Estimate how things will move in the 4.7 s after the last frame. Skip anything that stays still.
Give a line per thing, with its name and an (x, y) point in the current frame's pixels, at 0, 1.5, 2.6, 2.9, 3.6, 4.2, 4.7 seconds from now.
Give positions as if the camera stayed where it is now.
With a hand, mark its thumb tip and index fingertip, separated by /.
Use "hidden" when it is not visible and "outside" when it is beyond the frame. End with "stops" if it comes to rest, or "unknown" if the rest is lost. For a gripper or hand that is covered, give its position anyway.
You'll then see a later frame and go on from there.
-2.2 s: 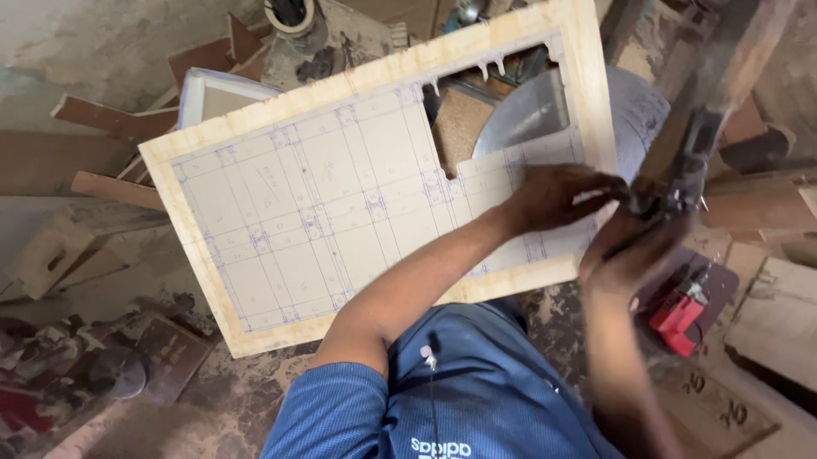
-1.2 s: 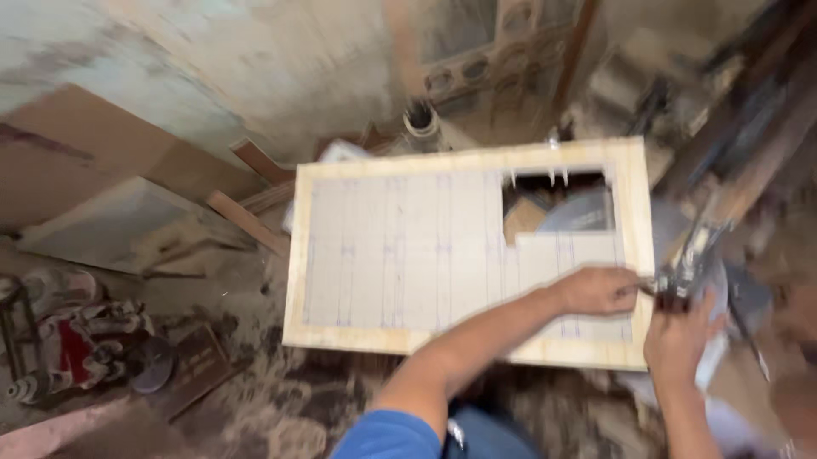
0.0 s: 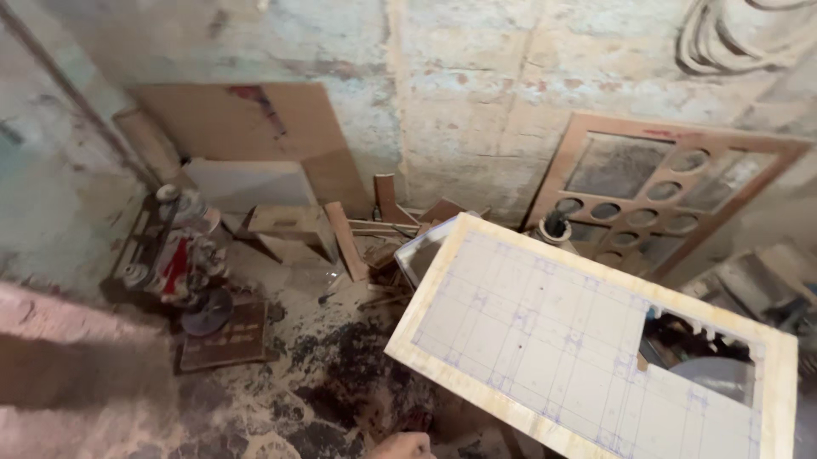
plywood board with blue-lined paper template: (585, 335) (546, 278) (572, 294) (572, 293) (573, 296) stops
left hand: (437, 452)/(420, 458) (416, 196)/(428, 200) (424, 190)/(442, 191) (425, 189)/(440, 191) (428, 188)/(448, 190) (421, 192)/(438, 193) (421, 195)/(437, 195)
right hand: (696, 431)/(702, 428) outside outside outside outside stops

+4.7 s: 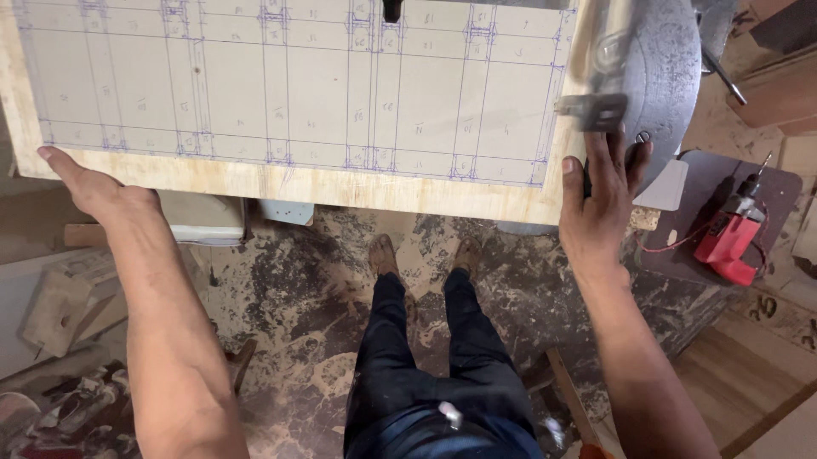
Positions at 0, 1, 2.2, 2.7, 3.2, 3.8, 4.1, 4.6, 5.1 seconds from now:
plywood board with blue-lined paper template: (294, 33) (295, 31) (297, 28) (296, 28) (296, 28) (296, 25) (297, 25) (289, 21) (275, 89)
left hand: (40, 152)/(67, 119) (33, 129)/(60, 96) (35, 125)/(60, 94) (35, 126)/(61, 102) (32, 120)/(58, 91) (22, 107)/(50, 80) (15, 112)/(34, 102) (13, 57)/(26, 58) (26, 174)/(41, 185)
right hand: (569, 159)/(591, 121) (569, 158)/(595, 118) (573, 153)/(595, 120) (573, 149)/(588, 122) (574, 147)/(584, 119) (572, 150)/(581, 124) (577, 146)/(586, 124) (589, 130)/(608, 101) (593, 123)/(603, 103)

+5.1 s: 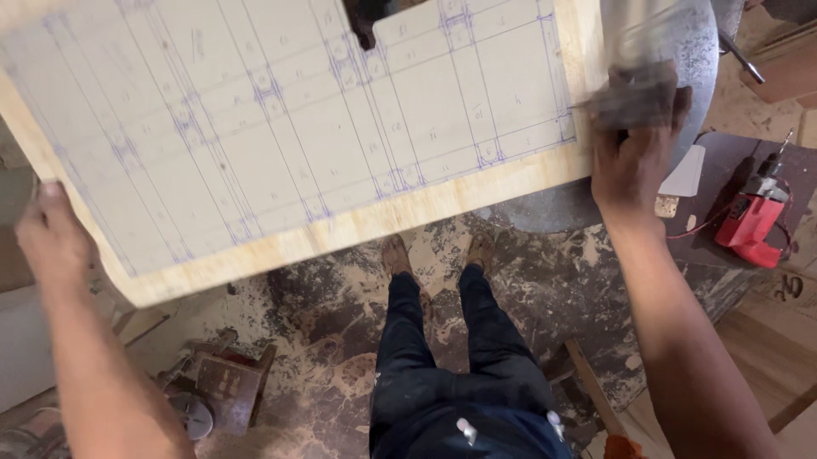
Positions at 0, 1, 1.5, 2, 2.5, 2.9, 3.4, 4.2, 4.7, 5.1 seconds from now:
plywood board with blue-lined paper template: (283, 92) (377, 235) (350, 222) (358, 231) (369, 229) (409, 249) (437, 263) (433, 260) stops
left hand: (51, 184)/(65, 195) (180, 315)/(184, 339) (144, 291)/(145, 308) (156, 300)/(162, 321) (176, 310)/(181, 327) (255, 368)/(263, 384) (305, 385)/(307, 384) (299, 392)/(306, 395) (292, 389)/(291, 388) (309, 394)/(300, 382)
right hand: (595, 111)/(605, 91) (601, 46)/(613, 28) (599, 73)/(597, 50) (602, 66)/(601, 50) (610, 46)/(611, 32) (603, 16)/outside (604, 10)/outside (592, 55)/(606, 13) (594, 54)/(609, 11) (592, 47)/(602, 8)

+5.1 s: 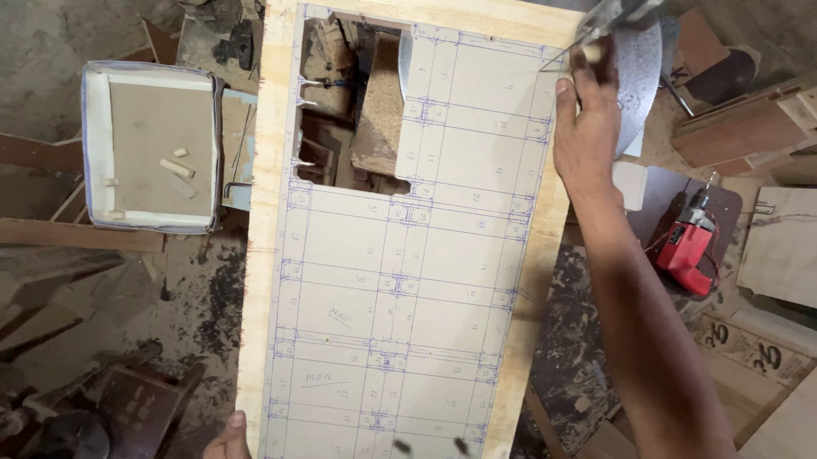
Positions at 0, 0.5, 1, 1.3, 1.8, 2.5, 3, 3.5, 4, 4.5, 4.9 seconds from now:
plywood board with blue-lined paper template: (398, 269) (398, 267) (400, 264) (401, 261) (403, 258) (405, 262) (406, 261) (408, 257) (403, 265) (411, 253) (408, 249)
right hand: (563, 83)/(573, 51) (562, 79)/(573, 49) (562, 75)/(570, 60) (564, 79)/(589, 46) (570, 75)/(571, 52) (571, 78)/(581, 42) (570, 78)/(592, 33) (574, 82)/(600, 35) (571, 88)/(585, 59) (571, 61)/(587, 29) (578, 66)/(578, 56)

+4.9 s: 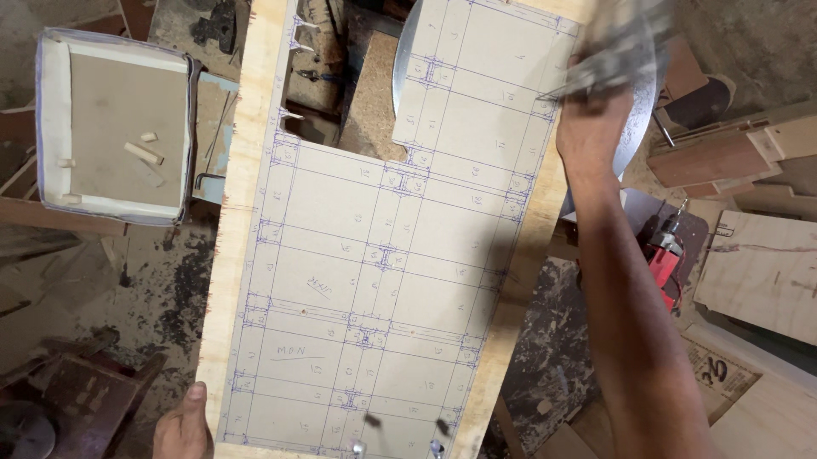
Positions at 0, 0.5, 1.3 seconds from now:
right hand: (576, 72)/(577, 62) (618, 51)/(615, 33) (624, 69)/(605, 51)

